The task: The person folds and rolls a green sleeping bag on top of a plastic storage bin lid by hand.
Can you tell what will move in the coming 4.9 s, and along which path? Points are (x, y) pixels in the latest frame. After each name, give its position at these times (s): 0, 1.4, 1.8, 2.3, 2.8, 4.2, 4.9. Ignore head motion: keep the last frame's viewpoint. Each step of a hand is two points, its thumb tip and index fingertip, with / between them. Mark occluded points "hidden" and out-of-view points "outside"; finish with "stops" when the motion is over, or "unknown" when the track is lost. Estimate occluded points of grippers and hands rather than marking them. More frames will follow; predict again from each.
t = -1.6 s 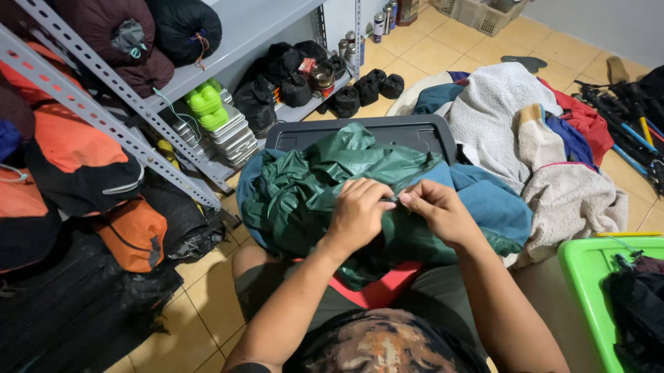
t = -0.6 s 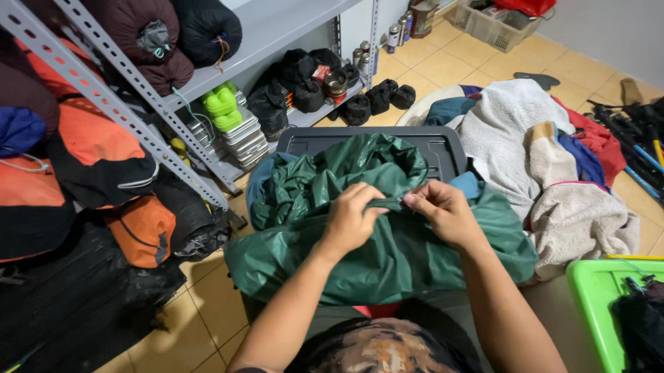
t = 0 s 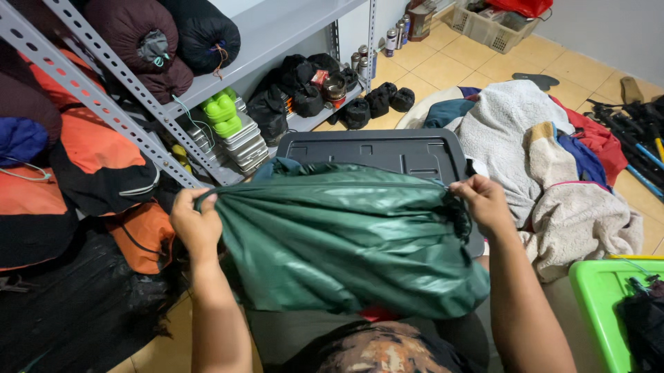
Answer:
green sleeping bag with blue lining: (348, 236) (341, 252) (347, 246) (335, 244) (414, 161) (366, 217) (372, 206)
left hand: (214, 201)/(208, 198) (357, 300)/(346, 232) (357, 255)/(360, 244) (349, 267)/(357, 255) (349, 182)/(367, 143) (294, 215)/(304, 190) (331, 255)/(338, 251)
right hand: (453, 190)/(460, 199) (418, 210)/(425, 215) (398, 201)/(419, 185) (386, 189)/(382, 197) (585, 120)/(583, 124) (464, 230)/(474, 233) (561, 167)/(581, 152)

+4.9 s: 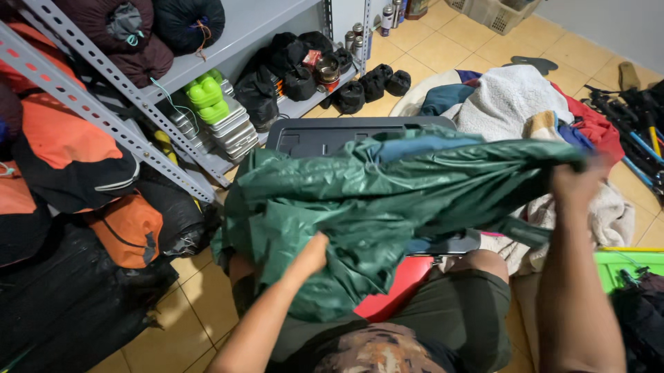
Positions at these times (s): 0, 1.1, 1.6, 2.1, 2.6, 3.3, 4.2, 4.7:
green sleeping bag with blue lining: (368, 202) (367, 215) (358, 219) (350, 226) (335, 218) (328, 227) (379, 208) (383, 229)
left hand: (325, 252)/(333, 247) (364, 225)/(363, 214) (311, 200)/(316, 201) (364, 214)/(371, 193) (345, 210)/(342, 207) (328, 247)/(326, 240) (346, 210)/(347, 161) (270, 232)/(277, 218)
right hand: (568, 165)/(590, 149) (374, 225)/(375, 227) (433, 213)/(436, 216) (412, 219)/(414, 223) (439, 222)/(440, 228) (439, 248)/(436, 227) (584, 178)/(584, 157) (549, 249)/(544, 250)

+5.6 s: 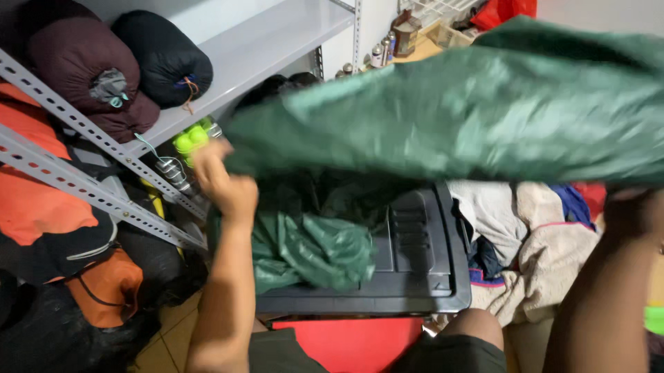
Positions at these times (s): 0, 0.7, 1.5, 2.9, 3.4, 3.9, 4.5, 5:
green sleeping bag with blue lining: (415, 145) (385, 227) (386, 239) (378, 224) (383, 226) (383, 239) (357, 242) (392, 227)
left hand: (229, 164)/(235, 156) (377, 288)/(384, 272) (348, 315)/(352, 300) (278, 255)/(270, 261) (258, 274)/(253, 269) (256, 288)/(254, 297) (107, 305)/(60, 309) (361, 323)/(367, 307)
right hand: (632, 188)/(634, 189) (403, 296)/(402, 266) (381, 314)/(368, 281) (390, 317)/(387, 304) (384, 312)/(386, 298) (342, 346)/(337, 343) (412, 299)/(409, 290) (476, 290)/(480, 299)

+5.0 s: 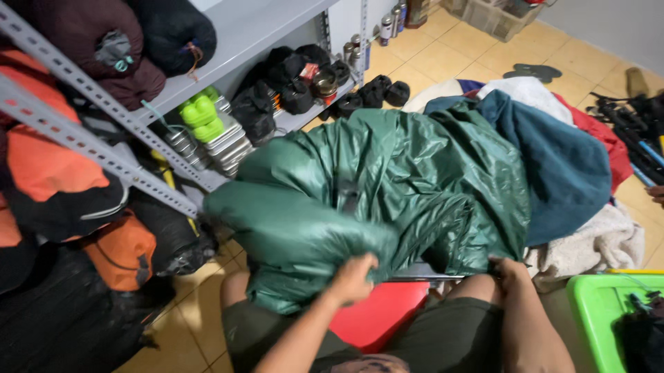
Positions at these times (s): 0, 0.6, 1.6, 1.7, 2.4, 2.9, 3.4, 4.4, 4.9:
green sleeping bag with blue lining: (399, 192) (376, 195) (350, 200) (355, 197) (362, 200) (418, 189) (422, 191) (387, 201) (422, 18)
left hand: (366, 282)/(373, 267) (325, 282)/(332, 265) (329, 213)/(324, 203) (357, 220)/(352, 208) (355, 246)/(365, 222) (290, 230)/(290, 222) (242, 215)/(236, 190) (258, 224)/(279, 220) (179, 73)/(167, 69)
right hand: (486, 256)/(489, 266) (464, 226)/(462, 221) (413, 226)/(417, 204) (420, 227)/(423, 189) (437, 170)/(440, 175) (616, 156)/(591, 139) (654, 175)/(663, 176) (540, 204)/(531, 196) outside

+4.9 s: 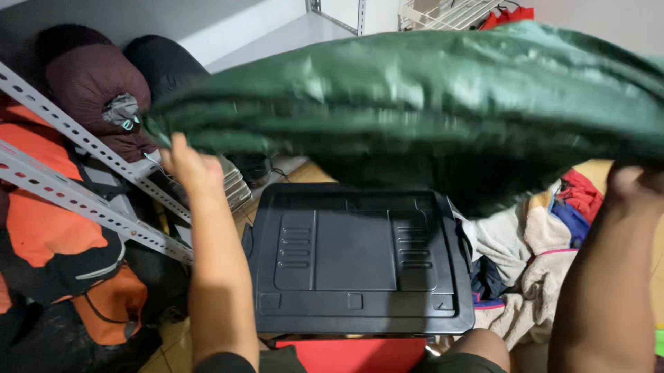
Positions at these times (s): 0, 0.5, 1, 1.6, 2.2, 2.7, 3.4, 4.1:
green sleeping bag with blue lining: (415, 109) (371, 250) (349, 237) (340, 264) (338, 269) (331, 271) (354, 261) (358, 260)
left hand: (187, 145)/(176, 140) (216, 282)/(211, 268) (164, 307)/(159, 297) (179, 347)/(183, 338) (364, 308)/(352, 286) (363, 313)/(361, 291) (299, 313)/(280, 290) (195, 316)/(188, 312)
right hand: outside (509, 328)/(519, 315) (519, 303)/(525, 312) (480, 311)/(492, 305) (382, 357)/(372, 349) (427, 213)/(426, 186) (465, 294)/(471, 278) (549, 286)/(559, 306)

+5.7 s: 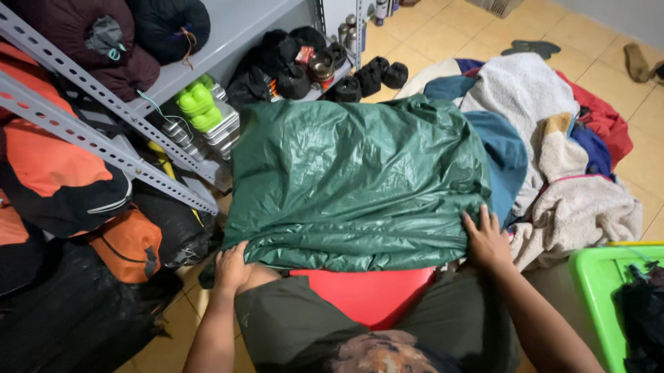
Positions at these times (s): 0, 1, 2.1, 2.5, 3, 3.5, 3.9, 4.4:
green sleeping bag with blue lining: (358, 186) (411, 153) (371, 106) (371, 170) (365, 202) (369, 185) (366, 181) (366, 175)
left hand: (259, 264)/(251, 242) (164, 188)/(196, 161) (228, 183)/(233, 162) (243, 251)/(248, 238) (207, 292)/(228, 278) (304, 209)/(306, 193) (332, 203)/(321, 204) (324, 186)/(317, 191)
right hand: (467, 260)/(466, 217) (624, 172)/(607, 149) (534, 173)/(530, 160) (493, 248)/(488, 232) (537, 297)/(541, 292) (469, 212)/(466, 189) (438, 200)/(454, 200) (441, 190)/(454, 195)

